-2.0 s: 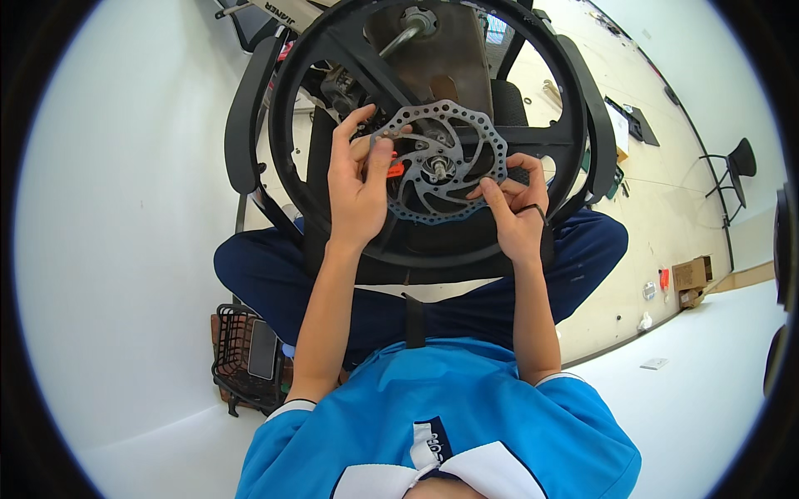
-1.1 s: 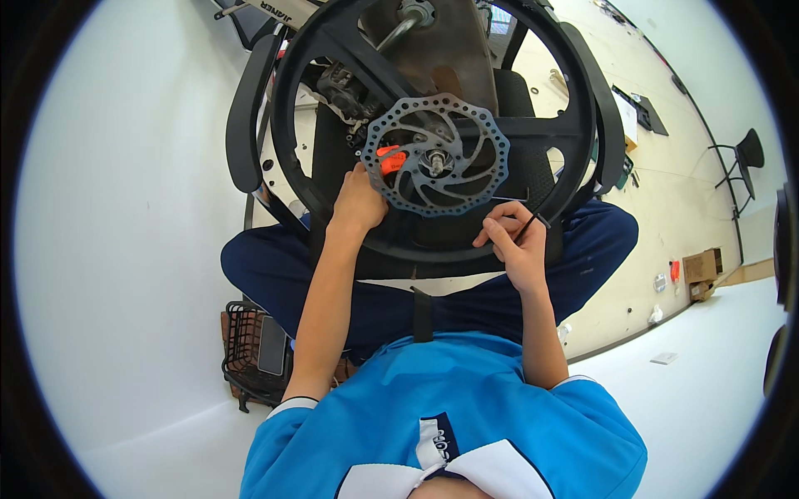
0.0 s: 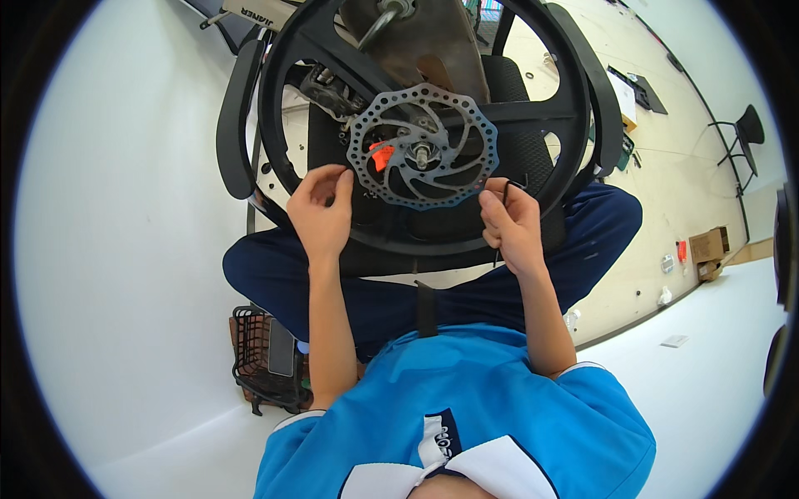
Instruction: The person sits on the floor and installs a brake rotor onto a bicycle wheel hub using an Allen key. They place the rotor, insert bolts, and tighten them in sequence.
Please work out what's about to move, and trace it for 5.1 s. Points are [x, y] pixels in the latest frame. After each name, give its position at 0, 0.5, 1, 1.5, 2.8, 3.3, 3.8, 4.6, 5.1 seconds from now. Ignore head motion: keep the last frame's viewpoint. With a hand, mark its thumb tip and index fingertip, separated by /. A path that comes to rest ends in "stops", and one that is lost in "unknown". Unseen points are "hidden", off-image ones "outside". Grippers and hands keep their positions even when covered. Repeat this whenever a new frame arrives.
black Allen key: [503, 207] [464, 248] [460, 246] [465, 246] [471, 246] [470, 246] [468, 245] [563, 189] [530, 217]
small rotor bolt: [347, 168] [352, 162] [352, 155] [343, 170] [425, 169] stops
left hand: [344, 175]/[340, 169] [350, 170]/[348, 159] [352, 161]/[348, 151] [349, 177]/[339, 166] [420, 178]/[419, 164] [423, 174]/[417, 166] [424, 178]/[417, 166] [419, 180]/[412, 167] [419, 179]/[400, 161]
right hand: [484, 191]/[473, 193] [461, 176]/[444, 197] [460, 173]/[441, 192] [462, 169]/[446, 191] [462, 169]/[446, 190] [461, 170]/[446, 191] [460, 170]/[445, 190] [547, 181]/[512, 176] [480, 200]/[477, 189]

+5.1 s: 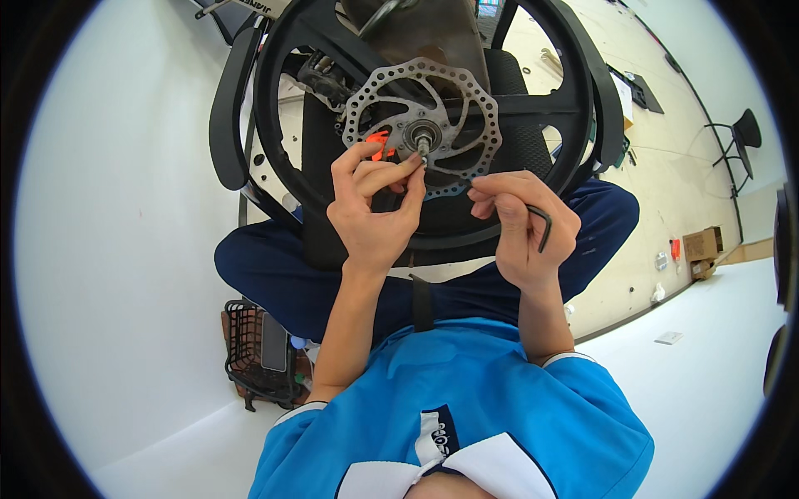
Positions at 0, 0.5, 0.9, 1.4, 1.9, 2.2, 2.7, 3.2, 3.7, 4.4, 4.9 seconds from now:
black Allen key: [534, 211] [482, 239] [436, 220] [430, 232] [424, 243] [423, 244] [427, 242] [426, 242] [424, 241] [432, 235] [435, 241]
left hand: [418, 170]/[400, 151] [423, 170]/[402, 151] [424, 181]/[421, 161] [420, 186]/[422, 164] [419, 188]/[407, 158] [398, 163]/[355, 125] [402, 157]/[361, 118] [401, 156]/[360, 119] [398, 159]/[358, 123] [427, 187]/[426, 172] [420, 199]/[383, 152]
right hand: [483, 193]/[481, 181] [435, 203]/[442, 185] [429, 215]/[427, 189] [427, 221]/[425, 205] [420, 230]/[411, 211] [409, 227]/[414, 212] [410, 222]/[417, 209] [408, 226]/[414, 211] [404, 228]/[415, 214] [423, 224]/[414, 206] [426, 224]/[424, 211]

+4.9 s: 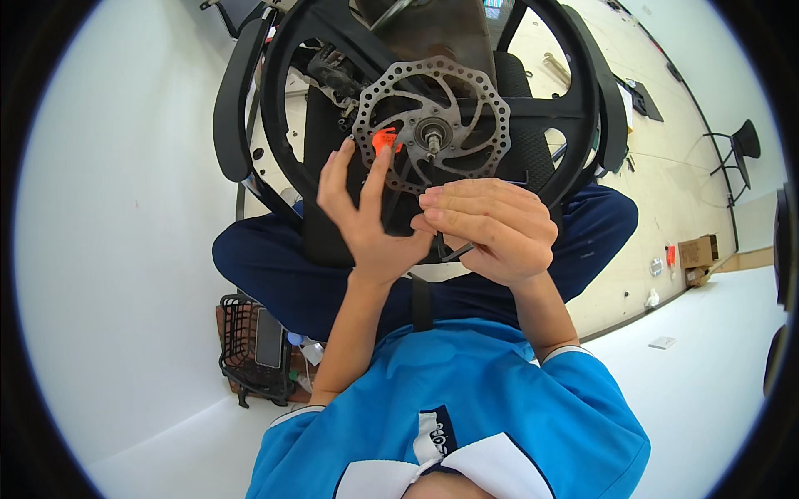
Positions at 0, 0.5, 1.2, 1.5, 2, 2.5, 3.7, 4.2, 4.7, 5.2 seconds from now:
black Allen key: [441, 240] [444, 236] [460, 221] [453, 217] [440, 217] [445, 224] [458, 244] [434, 187] [430, 191] [442, 242]
left hand: [424, 198]/[389, 149] [435, 191]/[400, 128] [437, 191]/[401, 129] unknown
right hand: [432, 223]/[432, 210] [441, 213]/[434, 205] [434, 201]/[440, 186] [439, 191]/[433, 182] [430, 200]/[433, 188] [431, 195]/[441, 190] [472, 293]/[444, 244] [452, 299]/[434, 258] [436, 297]/[422, 269] [448, 263]/[423, 250]

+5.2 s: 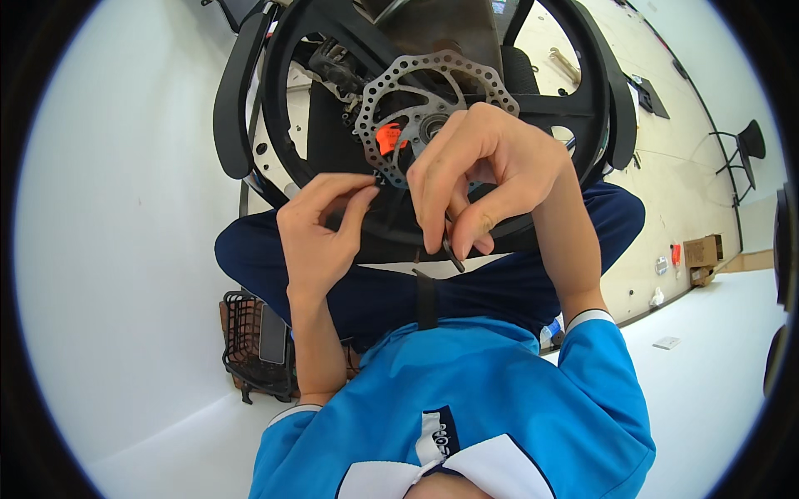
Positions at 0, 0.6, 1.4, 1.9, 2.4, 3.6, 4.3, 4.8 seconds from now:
black Allen key: [448, 242] [416, 271] [485, 151] [463, 147] [454, 153] [404, 224] [411, 222] [406, 213]
small rotor bolt: [377, 183] [416, 140] stops
left hand: [369, 191]/[370, 178] [403, 149]/[412, 138] [403, 146]/[414, 132] [402, 145]/[415, 132] [406, 144]/[415, 131] [417, 172]/[422, 143] [408, 174]/[413, 150] [401, 170]/[408, 147]
right hand: [454, 264]/[429, 250] [455, 371]/[451, 363] [520, 154]/[520, 131] [475, 158]/[483, 135] [465, 167]/[477, 142] [410, 198]/[391, 183] [416, 200]/[402, 182] [411, 189]/[411, 177]

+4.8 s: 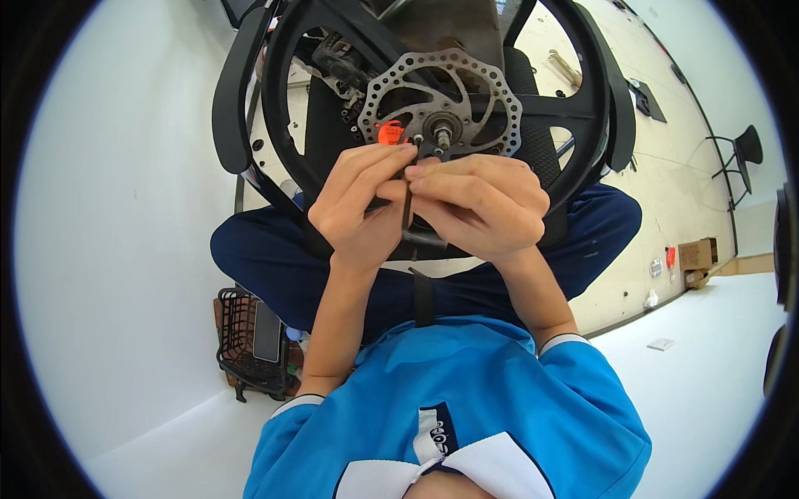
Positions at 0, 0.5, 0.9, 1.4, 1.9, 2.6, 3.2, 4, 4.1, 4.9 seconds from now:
black Allen key: [407, 210] [417, 215] [423, 223] [394, 232] [463, 221] [555, 192] [559, 189] [512, 108] [509, 107] [346, 181]
small rotor bolt: hidden hidden hidden hidden [373, 169] [344, 154] [426, 115] stops
left hand: [402, 167]/[410, 144] [406, 165]/[414, 144] [417, 169]/[415, 151] [415, 179]/[408, 153] [369, 174]/[369, 169] [351, 159]/[344, 146] [416, 121]/[421, 110] [417, 126]/[424, 108] [417, 126]/[424, 108] [431, 147]/[422, 112]
right hand: [412, 187]/[414, 174] [418, 191]/[419, 181] [426, 261]/[402, 202] [394, 283]/[390, 240] [465, 283]/[451, 256] [552, 198]/[541, 191] [587, 184]/[570, 161] [568, 107]/[557, 84] [557, 102]/[547, 81] [376, 192]/[401, 166]

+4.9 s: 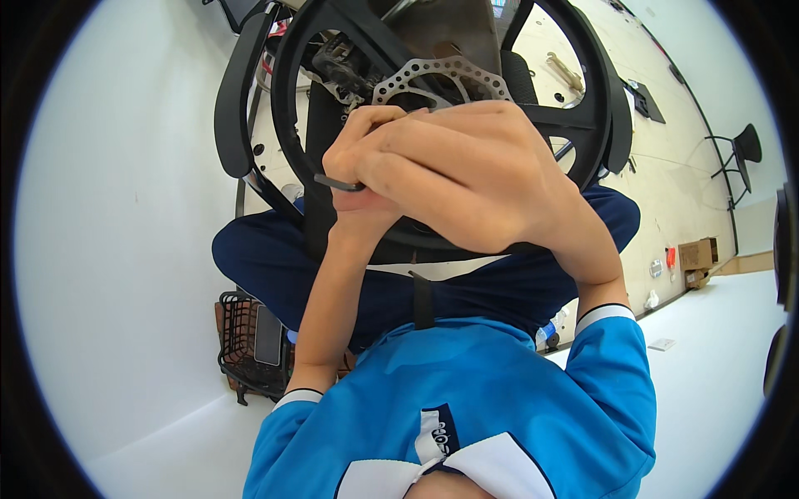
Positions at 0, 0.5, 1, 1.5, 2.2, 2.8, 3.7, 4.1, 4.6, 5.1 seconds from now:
black Allen key: [346, 186] [434, 175] [418, 137] [398, 168] [396, 192] [419, 184] [533, 91] [530, 92] [473, 89] [382, 166]
left hand: [430, 152]/[420, 116] [425, 145]/[423, 115] [413, 141]/[414, 120] [417, 153]/[422, 121] [423, 151]/[421, 116] [420, 144]/[418, 115] [422, 131]/[421, 119] [417, 128]/[422, 113] [415, 130]/[422, 115] [408, 143]/[412, 122]
right hand: [375, 197]/[399, 171] [431, 170]/[422, 146] [446, 148]/[429, 124] [421, 166]/[404, 142] [430, 183]/[414, 158] [434, 172]/[425, 151] [528, 92]/[518, 80] [510, 98]/[508, 77] [445, 109]/[440, 85] [418, 156]/[389, 140]

